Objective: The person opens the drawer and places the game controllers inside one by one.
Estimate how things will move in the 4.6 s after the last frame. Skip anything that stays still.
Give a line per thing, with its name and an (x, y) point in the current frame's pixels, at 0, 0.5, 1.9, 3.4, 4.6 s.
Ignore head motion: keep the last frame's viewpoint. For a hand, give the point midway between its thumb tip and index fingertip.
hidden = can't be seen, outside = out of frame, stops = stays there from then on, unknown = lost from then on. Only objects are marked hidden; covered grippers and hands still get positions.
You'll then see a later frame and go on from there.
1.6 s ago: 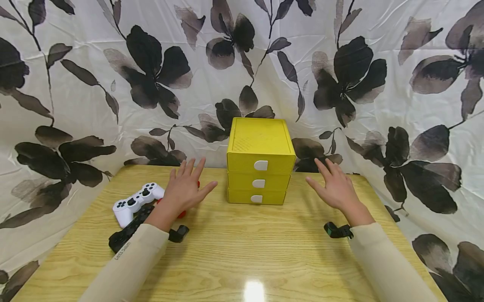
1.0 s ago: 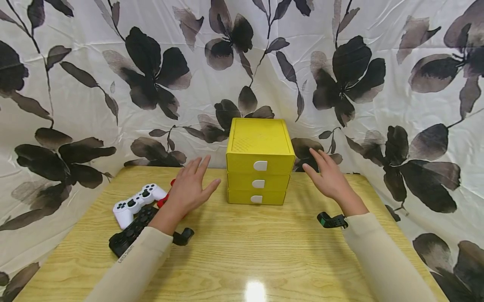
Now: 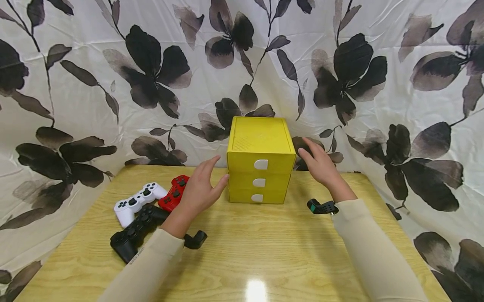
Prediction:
yellow drawer with white tab: (261, 163) (261, 163) (261, 163) (261, 163) (260, 175)
left hand: (217, 167) (225, 167) (246, 163) (251, 162) (249, 174)
right hand: (293, 143) (290, 139) (280, 138) stops

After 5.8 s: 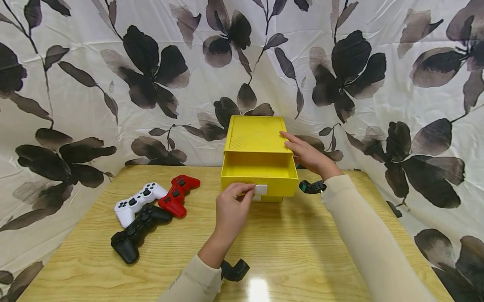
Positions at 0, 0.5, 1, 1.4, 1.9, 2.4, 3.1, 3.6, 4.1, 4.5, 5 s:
black game controller: (139, 227) (139, 227) (139, 227) (139, 227) (139, 227) (139, 227) (141, 227) (141, 227) (141, 227) (141, 225) (143, 213)
left hand: (249, 187) (248, 190) (230, 197) (208, 201) (183, 202) (160, 203) (147, 216) (143, 219) (139, 222) (139, 225) (139, 213)

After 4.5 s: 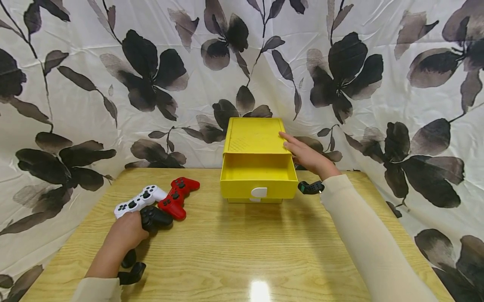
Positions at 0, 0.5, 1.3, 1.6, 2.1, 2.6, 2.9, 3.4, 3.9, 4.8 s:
black game controller: (140, 227) (141, 215) (148, 194) (151, 191) (159, 179) (169, 169) (179, 165) (193, 157) (209, 152) (237, 145)
left hand: (139, 227) (138, 215) (147, 192) (151, 184) (158, 171) (168, 164) (178, 159) (191, 150) (207, 147) (235, 143)

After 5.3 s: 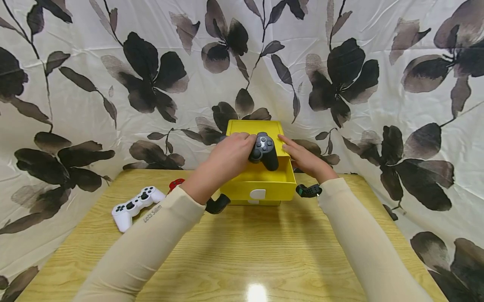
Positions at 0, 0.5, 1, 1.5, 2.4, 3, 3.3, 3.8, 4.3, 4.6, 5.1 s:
black game controller: (248, 149) (259, 155) (261, 161) (260, 167) (260, 171) (261, 171) (259, 172) (252, 172) stops
left hand: (245, 149) (254, 156) (255, 164) (255, 171) (255, 175) (256, 173) (255, 173) (253, 169) (247, 166) (246, 170) (243, 180)

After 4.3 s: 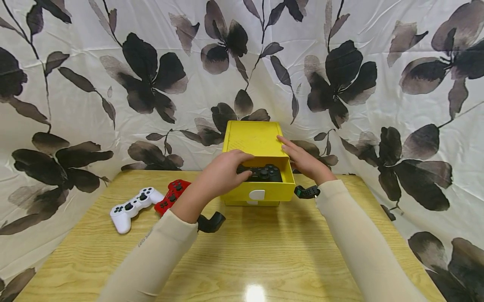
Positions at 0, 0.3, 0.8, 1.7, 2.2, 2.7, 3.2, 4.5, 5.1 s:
yellow drawer with white tab: (257, 191) (257, 191) (257, 191) (257, 191) (257, 191) (257, 191) (257, 187) (255, 173) (255, 167)
left hand: (247, 166) (245, 171) (242, 180) (244, 192) (247, 193) (249, 191) (249, 187) (246, 172) (246, 166)

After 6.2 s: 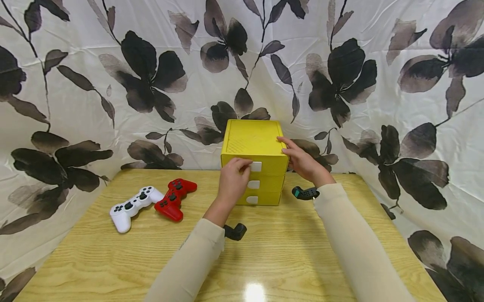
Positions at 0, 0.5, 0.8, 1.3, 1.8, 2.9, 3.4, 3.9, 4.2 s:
yellow drawer with white tab: (254, 183) (254, 183) (254, 183) (254, 183) (255, 183) (254, 185) (254, 189) (255, 195) (256, 198)
left hand: (245, 164) (240, 171) (241, 176) (244, 180) (245, 181) (246, 184) (246, 188) (246, 194) (247, 197)

